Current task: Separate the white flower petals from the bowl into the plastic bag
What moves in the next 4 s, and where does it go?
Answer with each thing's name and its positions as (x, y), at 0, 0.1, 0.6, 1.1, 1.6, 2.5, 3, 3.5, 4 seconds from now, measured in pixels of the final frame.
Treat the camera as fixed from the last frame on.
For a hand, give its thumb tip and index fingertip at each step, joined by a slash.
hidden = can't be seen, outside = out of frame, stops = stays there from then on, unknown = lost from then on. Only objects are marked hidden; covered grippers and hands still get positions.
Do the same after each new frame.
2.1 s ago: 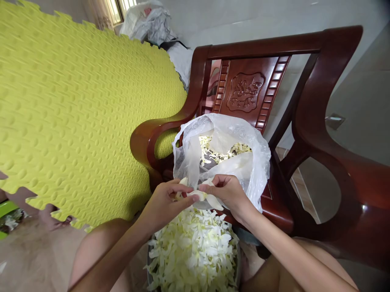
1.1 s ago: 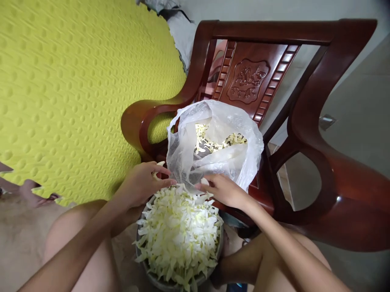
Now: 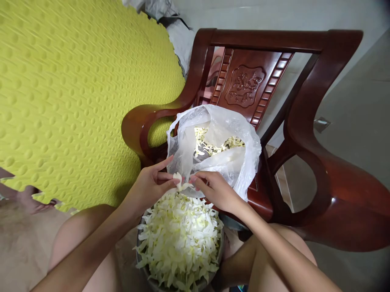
white flower petal cluster: (182, 182) (183, 184) (184, 183) (186, 183) (158, 169) (187, 184) (203, 176) (209, 187) (192, 176)
left hand: (184, 179)/(172, 156) (186, 181)/(174, 157) (190, 178)/(176, 165) (193, 178)/(178, 167) (164, 160)/(155, 151) (185, 174)/(171, 166) (183, 175)/(178, 161) (206, 188)/(204, 179) (188, 169)/(186, 174)
right hand: (192, 177)/(191, 189) (193, 175)/(191, 187) (191, 177)/(194, 180) (188, 181)/(193, 182) (201, 184)/(201, 183) (197, 178)/(200, 180) (212, 179)/(218, 171) (207, 185)/(215, 179) (215, 180)/(208, 180)

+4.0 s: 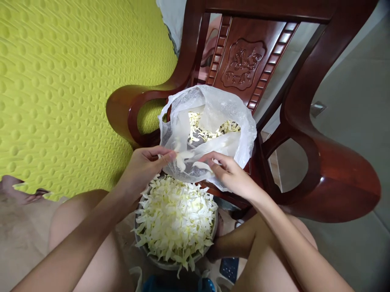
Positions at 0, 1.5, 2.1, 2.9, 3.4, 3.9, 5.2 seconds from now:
white flower petal cluster: (183, 159) hidden hidden hidden (170, 174) (184, 167) (194, 163)
right hand: (207, 163)/(200, 163) (181, 197)/(187, 195) unknown

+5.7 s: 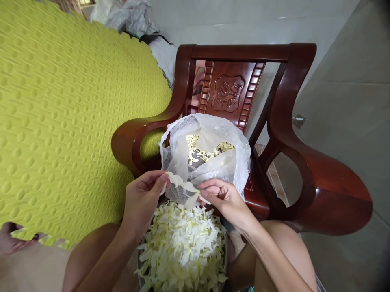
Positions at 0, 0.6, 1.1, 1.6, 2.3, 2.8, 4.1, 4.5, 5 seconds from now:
white flower petal cluster: (185, 187) (194, 187) (191, 187) (191, 203) hidden hidden hidden hidden hidden
small bunch of white flower petals: hidden hidden hidden hidden hidden hidden (205, 200) (199, 193) (195, 202)
left hand: (172, 174)/(169, 176) (185, 193)/(185, 179) (176, 181)/(174, 185) (186, 209)/(177, 212) unknown
right hand: (200, 191)/(199, 189) (198, 193)/(218, 190) (213, 181)/(224, 187) (201, 202)/(202, 205) (195, 155)/(197, 152) (190, 158)/(192, 154) (202, 175)/(208, 177) (204, 176)/(204, 178) (201, 184)/(198, 191)

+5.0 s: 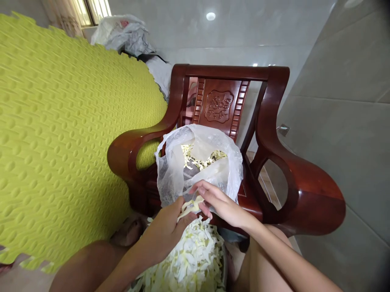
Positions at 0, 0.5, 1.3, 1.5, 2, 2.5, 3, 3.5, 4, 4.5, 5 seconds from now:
small bunch of white flower petals: (191, 207) (198, 202) (201, 211) (202, 209) (206, 207) (209, 210) (207, 201) (208, 205) (208, 205) (203, 200) (204, 200)
left hand: (195, 208)/(187, 216) (191, 216)/(186, 211) (178, 225)/(186, 232) (186, 221)/(188, 231) (191, 214)/(184, 222) (203, 224)/(192, 248) (198, 206)/(191, 225) (203, 214)/(193, 228) (197, 207)/(194, 208) (202, 219)/(196, 224) (197, 208)/(193, 227)
right hand: (196, 189)/(193, 197) (194, 195)/(188, 194) (193, 209)/(186, 205) (194, 206)/(189, 204) (198, 205)/(196, 201) (204, 205)/(202, 207) (204, 195)/(201, 197) (205, 201)/(201, 201) (202, 204)/(203, 202) (203, 191)/(201, 196) (204, 201)/(215, 208)

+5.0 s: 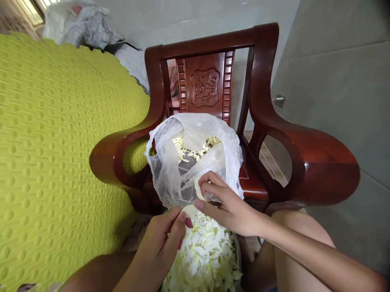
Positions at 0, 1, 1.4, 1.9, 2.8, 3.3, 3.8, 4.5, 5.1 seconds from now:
small bunch of white flower petals: (195, 200) (199, 206) (194, 200) (199, 222) (207, 216) (214, 221) (206, 220) (202, 211) (206, 223)
left hand: (188, 211)/(188, 232) (202, 222)/(194, 243) (186, 211)/(185, 205) (185, 219)/(185, 209) (200, 213)/(196, 229) (207, 224)/(205, 235) (203, 219)/(195, 237) (197, 200)/(198, 219) (197, 226)/(198, 239)
right hand: (194, 202)/(209, 207) (199, 204)/(213, 216) (198, 196)/(205, 214) (197, 215)/(207, 235) (208, 210)/(220, 221) (211, 211)/(224, 228) (207, 213)/(213, 224) (202, 200)/(209, 216) (194, 210)/(208, 225)

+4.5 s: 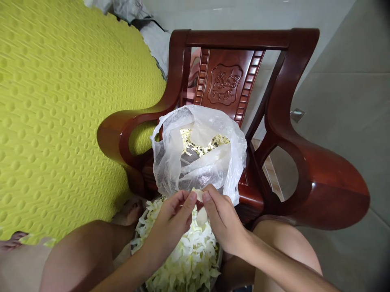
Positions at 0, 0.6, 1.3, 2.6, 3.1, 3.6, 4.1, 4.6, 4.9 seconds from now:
small bunch of white flower petals: (199, 204) (201, 216) (197, 198) (198, 206) (195, 195) (192, 186) (167, 176) (175, 177) (166, 183)
left hand: (198, 192)/(193, 211) (192, 217)/(191, 229) (195, 201)/(193, 218) (185, 212)/(177, 220) (176, 216)/(176, 196) (169, 189)/(175, 187) (173, 183)/(178, 178) (180, 186)/(175, 201) (172, 186)/(164, 198)
right hand: (202, 193)/(206, 210) (192, 201)/(202, 218) (205, 188)/(197, 198) (211, 189)/(204, 194) unknown

